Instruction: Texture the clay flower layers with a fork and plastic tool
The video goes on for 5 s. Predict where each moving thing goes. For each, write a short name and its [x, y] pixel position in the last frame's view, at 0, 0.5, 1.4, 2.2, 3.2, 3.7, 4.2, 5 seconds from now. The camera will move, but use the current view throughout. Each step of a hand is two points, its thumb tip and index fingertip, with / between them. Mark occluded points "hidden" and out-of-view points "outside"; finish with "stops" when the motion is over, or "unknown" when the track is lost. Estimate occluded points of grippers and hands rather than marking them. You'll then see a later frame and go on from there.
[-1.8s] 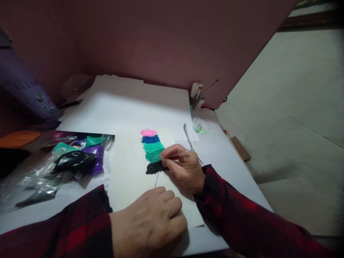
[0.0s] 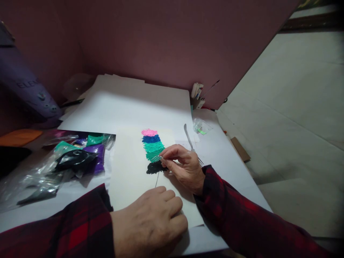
clear plastic fork: [168, 158] [168, 158] [167, 159] [167, 160] [167, 160] [170, 159] [177, 157] [167, 165]
right hand: [164, 161]/[164, 160] [163, 161]/[163, 162] [163, 163]/[163, 161] [163, 164]/[160, 162] [163, 166]/[160, 167] [167, 164]/[164, 165] [169, 161]/[168, 160] [162, 169]/[156, 168]

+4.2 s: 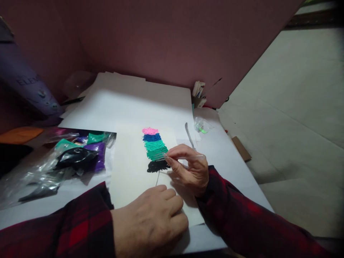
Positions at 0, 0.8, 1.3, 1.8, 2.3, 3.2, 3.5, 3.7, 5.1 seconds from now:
clear plastic fork: [178, 156] [168, 163] [165, 163] [165, 163] [166, 163] [165, 164] [165, 164] stops
right hand: [170, 160]/[168, 159] [163, 168]/[157, 167] [163, 167]/[155, 170] [163, 167]/[155, 171] [164, 167]/[157, 169] [162, 166]/[155, 169] [163, 165]/[155, 169] [162, 167]/[155, 170] [161, 168]/[153, 170]

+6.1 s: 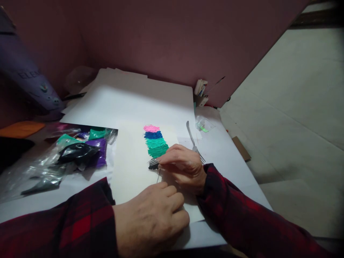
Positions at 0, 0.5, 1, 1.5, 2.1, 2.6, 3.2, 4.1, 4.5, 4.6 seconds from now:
clear plastic fork: [167, 160] [166, 161] [166, 161] [166, 162] [170, 159] [172, 158] [190, 143] [189, 141] [190, 135] [195, 134]
paper sheet with clay flower: [153, 173] [153, 173] [153, 173] [153, 173] [153, 173] [153, 173] [153, 173] [153, 173] [152, 160] [151, 159]
right hand: [166, 166]/[160, 166] [164, 167]/[157, 167] [164, 168]/[158, 166] [162, 170]/[158, 169] [168, 164]/[162, 163] [166, 163]/[164, 164] [180, 147]/[177, 144] [185, 145]/[185, 144] [183, 147]/[188, 151] [185, 145]/[191, 149]

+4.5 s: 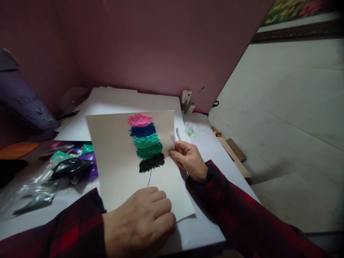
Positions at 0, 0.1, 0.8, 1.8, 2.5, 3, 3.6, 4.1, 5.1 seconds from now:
clear plastic fork: [174, 140] [178, 140] [195, 133] [198, 128] [190, 132] stops
paper sheet with clay flower: [142, 167] [141, 165] [155, 147] [162, 148] [157, 160] stops
left hand: [169, 223]/[168, 230] [168, 221]/[167, 230] [168, 216]/[167, 228] [140, 140]/[143, 137] [145, 151]/[145, 150] [145, 150]/[145, 148] [147, 158]/[145, 147] [146, 158]/[146, 148] [143, 160]/[144, 149]
right hand: [169, 152]/[174, 155] [170, 150]/[176, 153] [184, 139]/[189, 144] [190, 135]/[190, 136] [182, 139]/[183, 144] [184, 138]/[184, 145] [184, 138]/[183, 142] [184, 138]/[183, 143] [182, 139]/[183, 145]

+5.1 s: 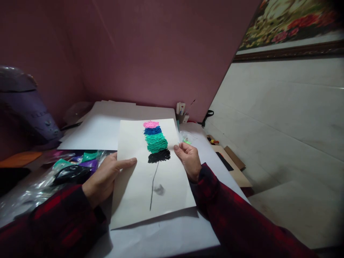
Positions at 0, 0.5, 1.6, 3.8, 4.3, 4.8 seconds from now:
clear plastic fork: [181, 140] [179, 140] [172, 147] [162, 151] [171, 151] [169, 150]
paper sheet with clay flower: [152, 166] [150, 167] [148, 172] [146, 179] stops
left hand: [138, 164]/[140, 155] [138, 164]/[138, 158] [133, 166]/[130, 152] [122, 230]/[127, 235] [72, 179]/[89, 163] unknown
right hand: [174, 146]/[175, 152] [172, 147]/[177, 154] [170, 153]/[170, 145] [164, 159]/[161, 154] [167, 157]/[168, 146] [167, 158]/[166, 147]

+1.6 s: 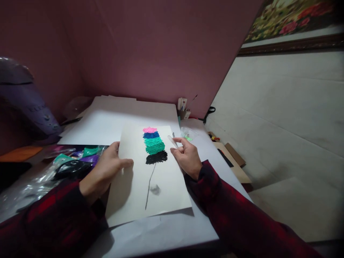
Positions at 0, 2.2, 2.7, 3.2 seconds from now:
clear plastic fork: [174, 143] [163, 146] [172, 146] [170, 146]
left hand: [134, 162]/[131, 147] [124, 224]/[129, 229] [73, 174]/[90, 158] unknown
right hand: [172, 149]/[171, 141] [165, 155]/[162, 150] [169, 153]/[169, 142] [169, 154]/[168, 143]

